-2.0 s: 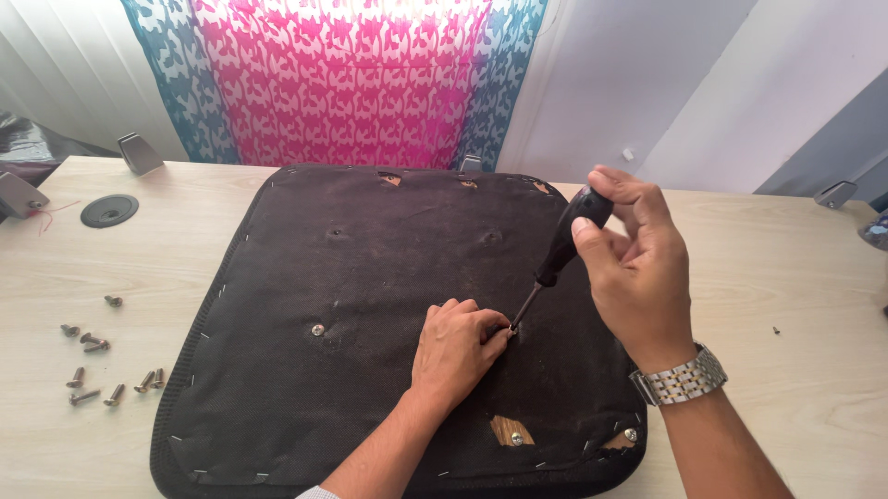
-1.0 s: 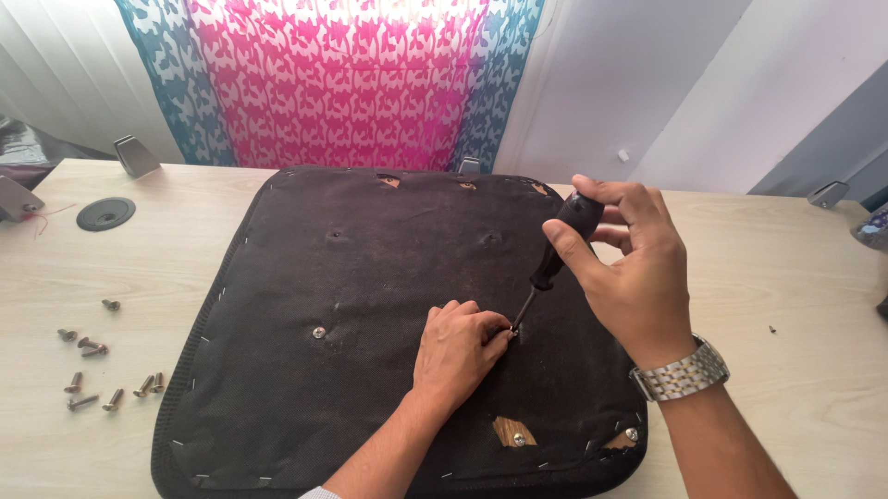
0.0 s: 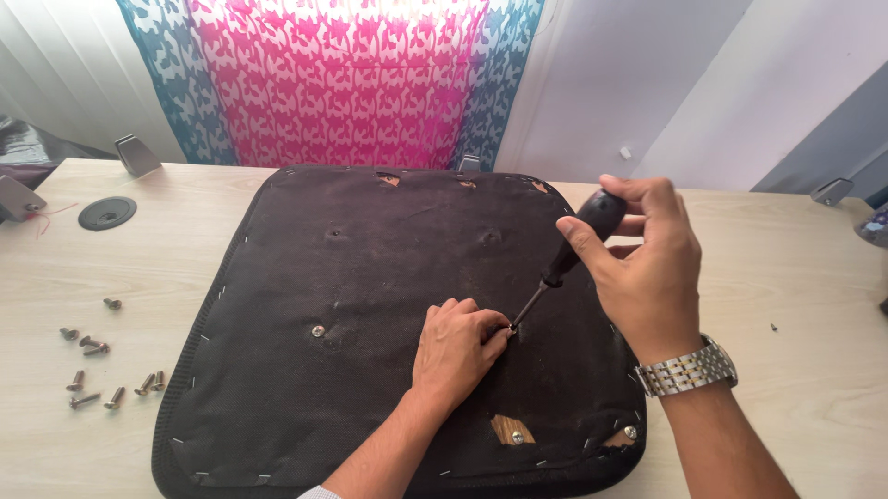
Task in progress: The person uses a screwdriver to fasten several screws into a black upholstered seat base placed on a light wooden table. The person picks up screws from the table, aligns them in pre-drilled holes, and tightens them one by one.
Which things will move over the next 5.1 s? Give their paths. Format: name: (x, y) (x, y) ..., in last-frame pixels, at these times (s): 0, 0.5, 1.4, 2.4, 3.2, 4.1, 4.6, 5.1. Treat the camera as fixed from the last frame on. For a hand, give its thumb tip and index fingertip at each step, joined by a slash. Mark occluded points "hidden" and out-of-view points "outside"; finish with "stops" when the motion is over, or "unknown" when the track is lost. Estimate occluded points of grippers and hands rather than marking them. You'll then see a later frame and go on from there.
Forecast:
black-handled screwdriver: (566, 258) (584, 270) (480, 323) stops
silver screw: (76, 380) (76, 380) (76, 380) (76, 380) hidden (150, 277) (297, 279) (372, 234)
left hand: (509, 332)/(504, 326) (495, 350)/(460, 301) (448, 377)/(426, 328) (129, 399)/(125, 375) (134, 375)/(142, 374) (160, 285)/(189, 273) (304, 279)/(322, 273) (350, 267)/(346, 229)
right hand: (561, 217)/(605, 185) (640, 254)/(669, 262) (471, 333)/(477, 321) (195, 386)/(194, 371) (146, 385)/(146, 360) (192, 286)/(199, 274) (324, 283)/(318, 276) (387, 237)/(382, 238)

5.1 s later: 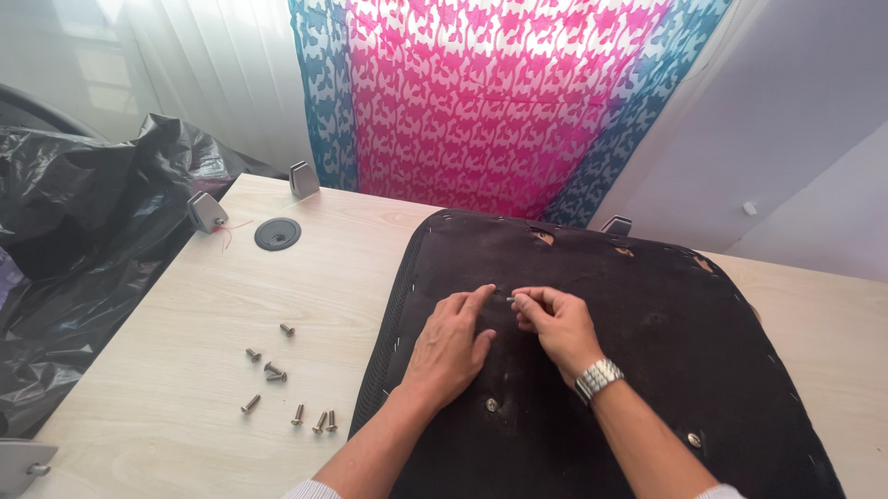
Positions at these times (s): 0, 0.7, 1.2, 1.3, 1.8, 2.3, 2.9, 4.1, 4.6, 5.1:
black-handled screwdriver: (646, 424) (646, 424) (646, 424) (646, 424) (646, 424) (584, 336) (559, 286) (558, 211) stops
silver screw: (511, 298) (499, 287) (504, 285) (500, 285) (496, 286) (496, 286) (497, 284) stops
left hand: (487, 332)/(485, 289) (498, 295)/(494, 289) stops
right hand: (519, 299)/(510, 296) (503, 287)/(505, 287) (524, 296)/(535, 282) (547, 320)/(555, 301) (575, 369)/(593, 329) (574, 344)/(581, 321) (563, 299)/(541, 290) (538, 215)/(543, 216) stops

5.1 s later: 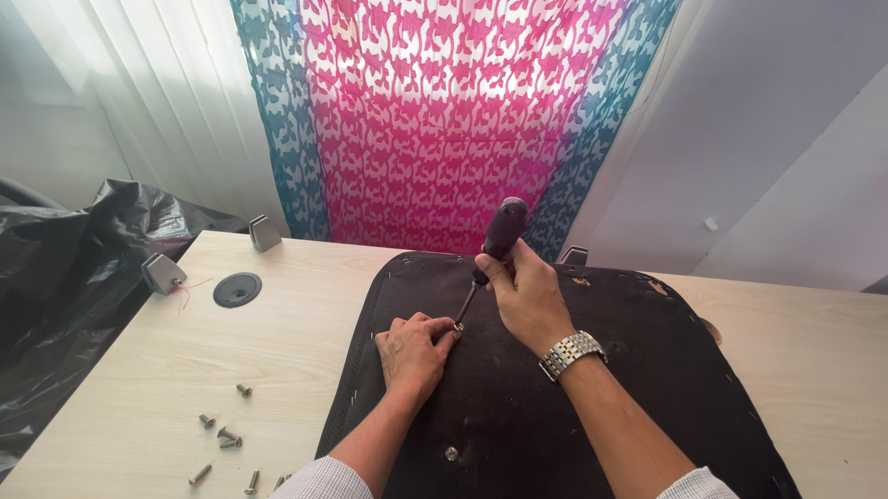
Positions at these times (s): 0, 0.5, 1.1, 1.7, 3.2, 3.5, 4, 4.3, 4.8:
black-handled screwdriver: (491, 256) (495, 257) (490, 255) (496, 254) (481, 266) stops
right hand: (479, 258)/(489, 263) (482, 255)/(494, 264) (475, 258)/(524, 188) (478, 254)/(525, 196) (472, 239)/(493, 199) (478, 242)/(493, 203) (483, 238)/(492, 200) (473, 239)/(488, 207) (476, 233)/(489, 201)

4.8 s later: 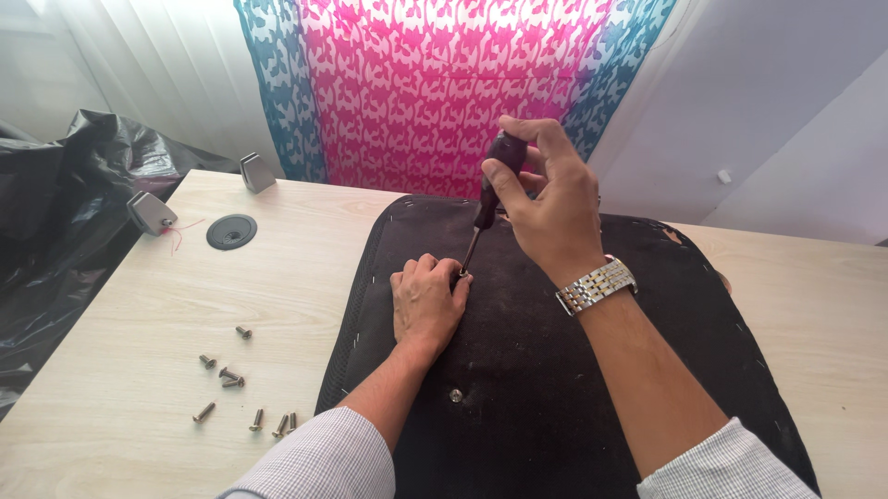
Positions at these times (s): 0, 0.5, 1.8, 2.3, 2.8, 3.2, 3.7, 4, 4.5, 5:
right hand: (487, 162)/(504, 124) (493, 159)/(498, 113) (489, 164)/(504, 124) (484, 161)/(500, 122) (488, 170)/(508, 128) (484, 159)/(503, 123) (486, 163)/(505, 114) (476, 164)/(493, 112) (483, 156)/(488, 112) (487, 147)/(485, 111)

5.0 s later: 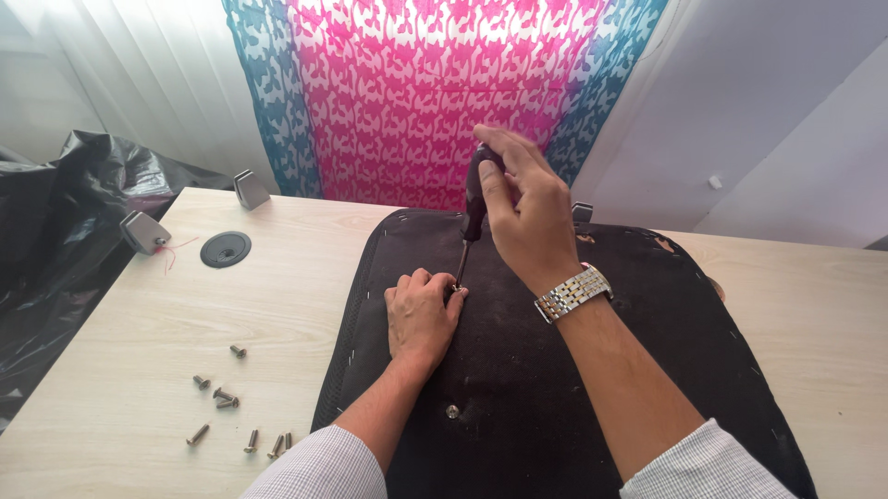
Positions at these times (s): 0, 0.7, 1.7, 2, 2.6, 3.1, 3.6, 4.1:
right hand: (479, 162)/(476, 127) (462, 167)/(470, 131) (468, 176)/(468, 124) (467, 179)/(477, 123) (463, 178)/(468, 127) (468, 173)/(473, 122) (456, 192)/(467, 139) (452, 186)/(460, 140)

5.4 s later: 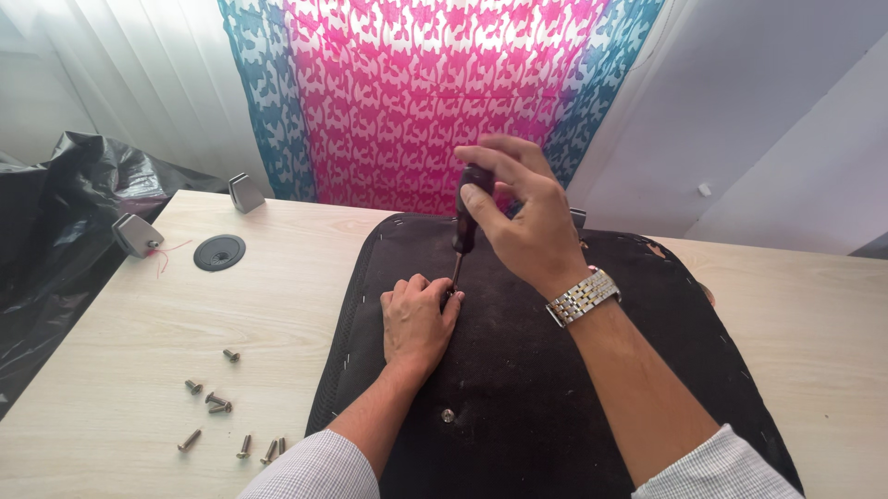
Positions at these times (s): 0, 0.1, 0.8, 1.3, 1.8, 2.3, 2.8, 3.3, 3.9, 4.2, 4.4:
right hand: (463, 188)/(460, 149) (461, 193)/(454, 150) (479, 181)/(472, 145) (474, 177)/(479, 138) (473, 183)/(479, 143) (466, 184)/(465, 139) (459, 182)/(464, 139) (465, 190)/(479, 143) (459, 188)/(468, 143) (459, 192)/(464, 145) (456, 190)/(460, 143)

